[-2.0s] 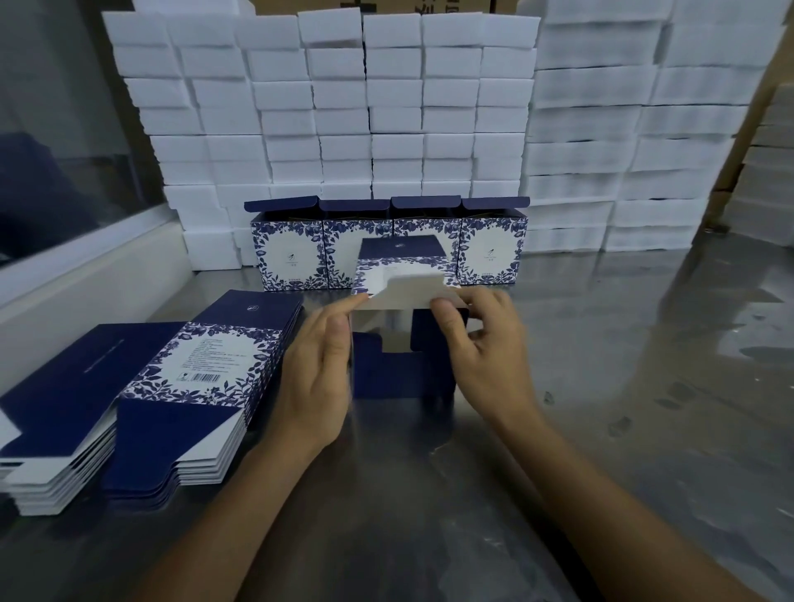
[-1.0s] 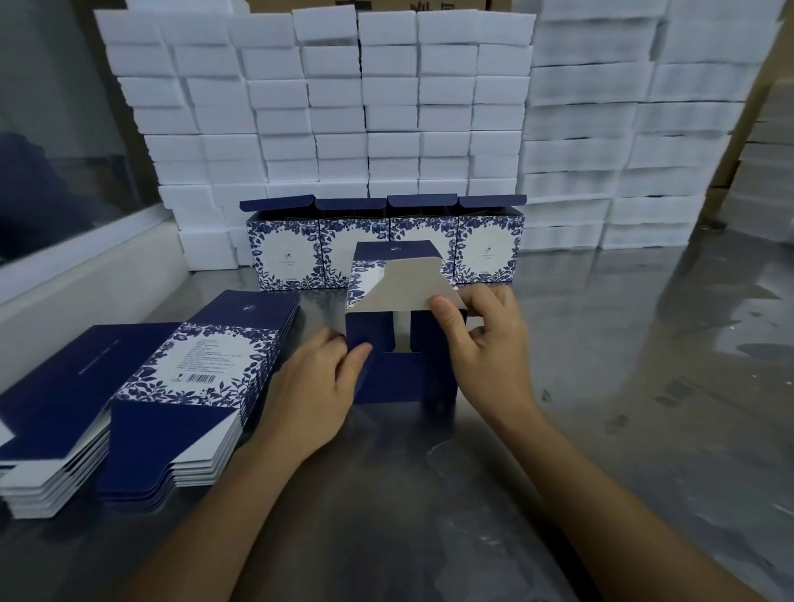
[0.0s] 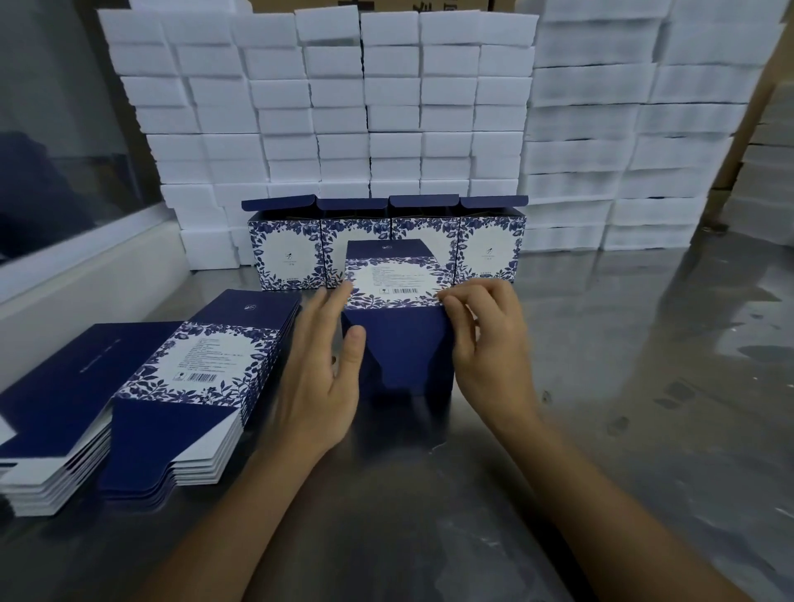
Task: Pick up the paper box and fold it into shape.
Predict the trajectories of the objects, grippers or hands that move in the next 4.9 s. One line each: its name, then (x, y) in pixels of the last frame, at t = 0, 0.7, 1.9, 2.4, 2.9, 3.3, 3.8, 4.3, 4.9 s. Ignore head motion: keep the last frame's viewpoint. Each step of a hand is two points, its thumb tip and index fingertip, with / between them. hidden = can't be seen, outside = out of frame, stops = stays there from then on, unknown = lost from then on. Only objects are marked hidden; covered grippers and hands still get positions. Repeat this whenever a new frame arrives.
navy floral paper box: (398, 314) (389, 312) (382, 313) (380, 314) (382, 282) (394, 305) (403, 314) (391, 297) (397, 310)
left hand: (357, 324)/(348, 279) (353, 318)/(353, 299) (378, 359)/(321, 279) (375, 343)/(316, 289) (344, 319)/(332, 291) (362, 326)/(314, 295) (385, 346)/(357, 315) (398, 372)/(343, 327) (391, 387)/(359, 324)
right hand: (453, 298)/(444, 301) (385, 309)/(387, 304) (399, 357)/(427, 281) (398, 341)/(430, 288) (432, 309)/(438, 286) (418, 328)/(440, 288) (460, 287)/(424, 291) (457, 295)/(453, 307) (467, 308)/(464, 341)

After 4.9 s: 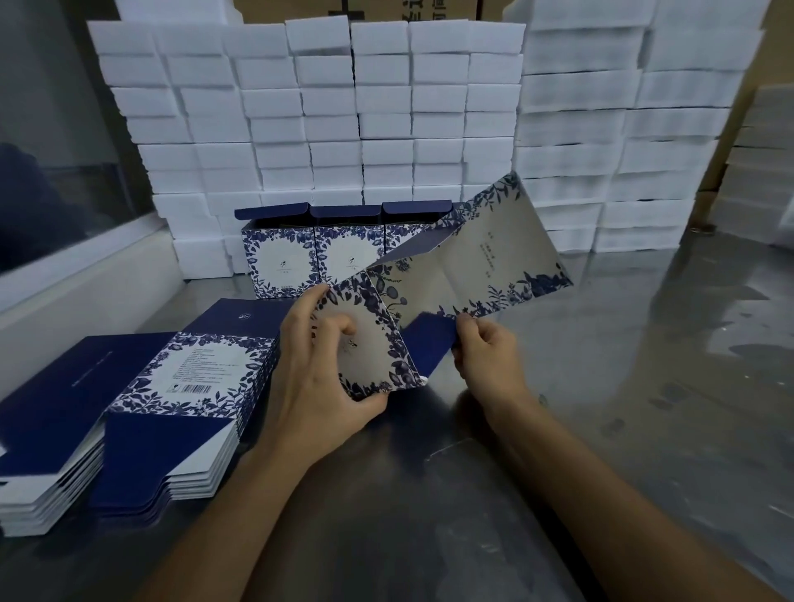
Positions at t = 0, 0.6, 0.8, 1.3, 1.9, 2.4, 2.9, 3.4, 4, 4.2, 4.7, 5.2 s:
navy floral paper box: (392, 317) (373, 308) (372, 307) (391, 298) (387, 308) (346, 313) (335, 316) (343, 322) (358, 311) (366, 304) (378, 301) (378, 310)
left hand: (388, 395)/(355, 331) (379, 382)/(337, 330) (386, 379)/(336, 323) (323, 318)/(317, 304) (326, 319)/(331, 318) (290, 300)/(297, 311) (249, 296)/(262, 342) (274, 294)/(292, 298) (310, 302)/(319, 316) (322, 317)/(311, 351) (335, 342)/(318, 354) (318, 306)/(322, 307)
right hand: (462, 314)/(460, 346) (418, 322)/(420, 371) (409, 334)/(408, 375) (444, 308)/(453, 287) (442, 319)/(440, 290) (424, 320)/(411, 289) (412, 321)/(399, 289) (389, 322)/(389, 271) (421, 307)/(417, 263) (433, 298)/(422, 260) (457, 292)/(432, 264) (453, 286)/(416, 278)

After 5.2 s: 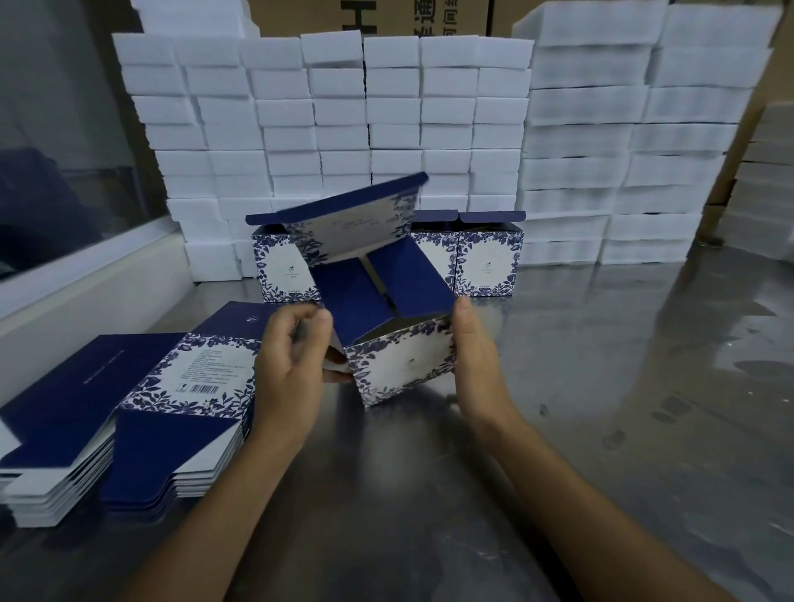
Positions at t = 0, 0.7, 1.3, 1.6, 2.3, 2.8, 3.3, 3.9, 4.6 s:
navy floral paper box: (383, 317) (376, 340) (382, 346) (382, 346) (402, 354) (390, 350) stops
left hand: (325, 311)/(329, 313) (305, 324)/(306, 318) (374, 356)/(311, 292) (379, 346)/(312, 271) (368, 328)/(357, 315) (361, 326)/(364, 318) (370, 332)/(364, 312) (330, 331)/(336, 306) (346, 339)/(332, 287)
right hand: (456, 295)/(421, 286) (429, 326)/(436, 330) (453, 308)/(446, 295) (439, 304)/(433, 285) (437, 308)/(428, 297) (385, 325)/(385, 320) (419, 322)/(423, 312) (456, 312)/(467, 282) (426, 331)/(471, 281)

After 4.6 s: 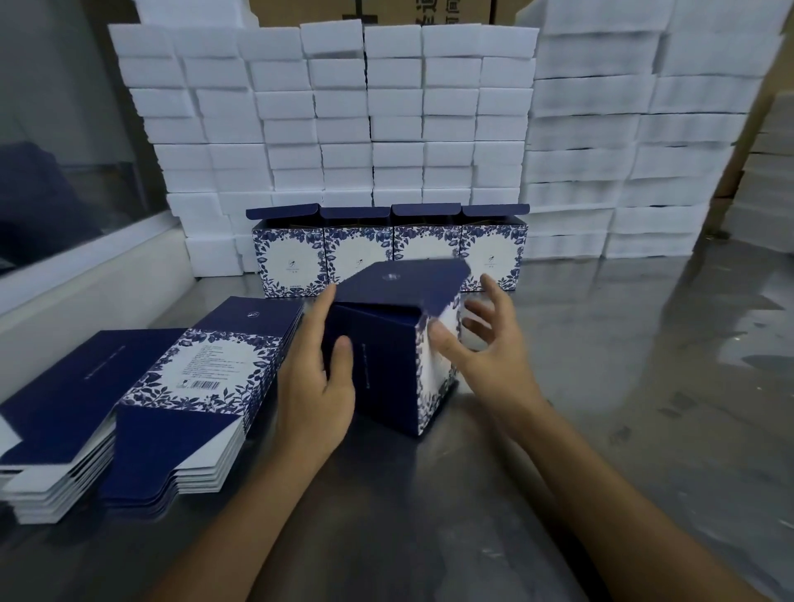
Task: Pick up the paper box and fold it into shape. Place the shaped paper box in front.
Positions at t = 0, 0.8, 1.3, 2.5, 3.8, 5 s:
navy floral paper box: (395, 345) (405, 349) (394, 346) (397, 340) (547, 255) (529, 252)
left hand: (348, 334)/(334, 281) (364, 331)/(364, 296) (365, 330)/(369, 310) (366, 333)/(362, 289) (384, 370)/(376, 371) (382, 370)/(374, 369)
right hand: (429, 326)/(474, 275) (434, 313)/(433, 298) (393, 320)/(382, 313) (428, 324)/(407, 304) (530, 267)/(547, 236) (463, 348)/(467, 353)

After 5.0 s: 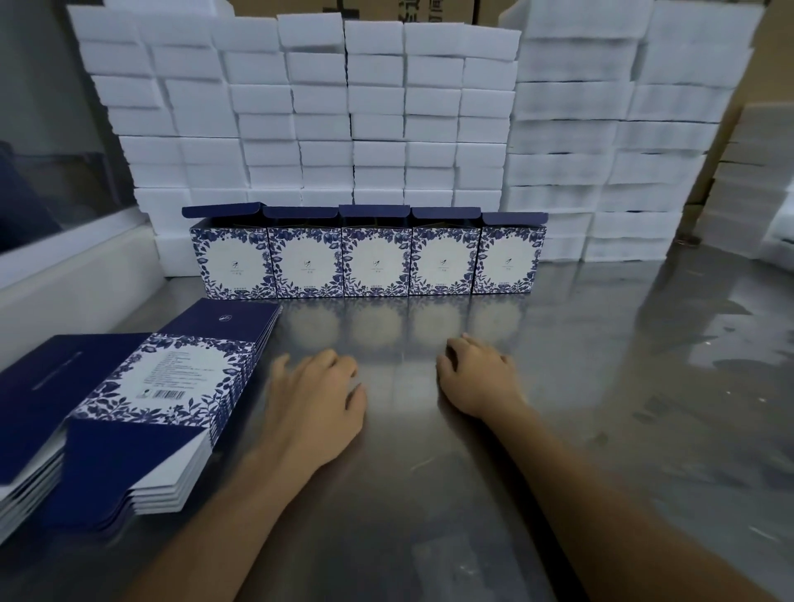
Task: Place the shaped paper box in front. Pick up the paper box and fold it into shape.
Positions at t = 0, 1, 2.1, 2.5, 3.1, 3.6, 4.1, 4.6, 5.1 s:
navy floral paper box: (114, 382) (126, 386) (383, 370) (376, 354) (380, 340) (386, 332) (370, 339) (384, 322) (366, 338)
left hand: (360, 376)/(352, 375) (221, 390)/(217, 347) (301, 335)/(288, 320) (295, 351)/(279, 328) (348, 321)/(377, 312) (310, 307)/(350, 313) (270, 312)/(302, 317) (316, 326)/(311, 304) (351, 341)/(343, 303)
right hand: (443, 353)/(448, 357) (451, 348)/(447, 365) (474, 322)/(458, 339) (480, 307)/(455, 300) (408, 284)/(375, 281) (458, 291)/(406, 303) (481, 315)/(445, 313) (505, 286)/(444, 285) (364, 365)/(415, 287)

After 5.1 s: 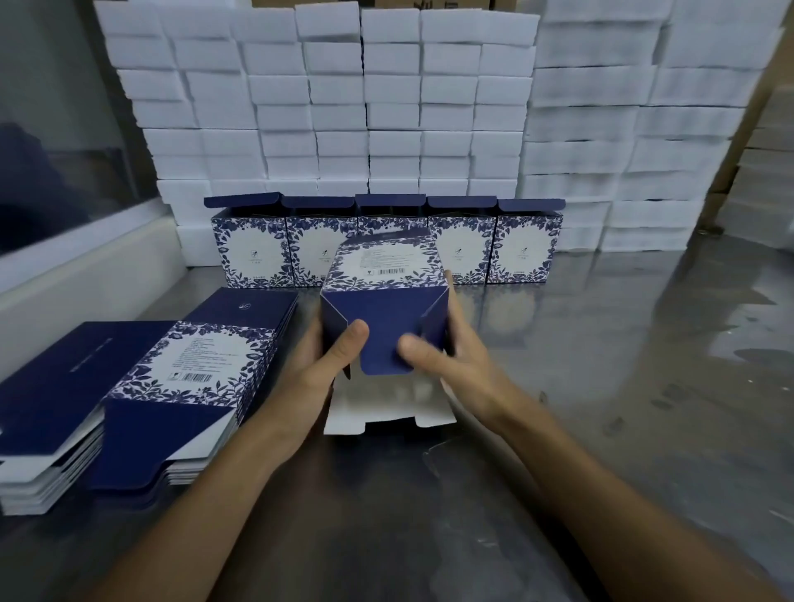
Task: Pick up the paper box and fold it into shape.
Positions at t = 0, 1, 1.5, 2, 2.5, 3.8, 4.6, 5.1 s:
navy floral paper box: (386, 320) (382, 306) (364, 303) (375, 304) (364, 285) (374, 299) (370, 307) (388, 309)
left hand: (372, 322)/(362, 288) (315, 307)/(316, 305) (296, 297)/(303, 305) (324, 317)/(321, 351) (354, 338)/(363, 337) (352, 347)/(354, 348) (341, 316)/(323, 282) (374, 323)/(350, 296)
right hand: (384, 346)/(432, 274) (472, 284)/(481, 287) (417, 357)/(415, 294) (435, 316)/(447, 315) (404, 328)/(424, 361) (454, 298)/(449, 345) (439, 304)/(410, 294) (428, 316)/(438, 295)

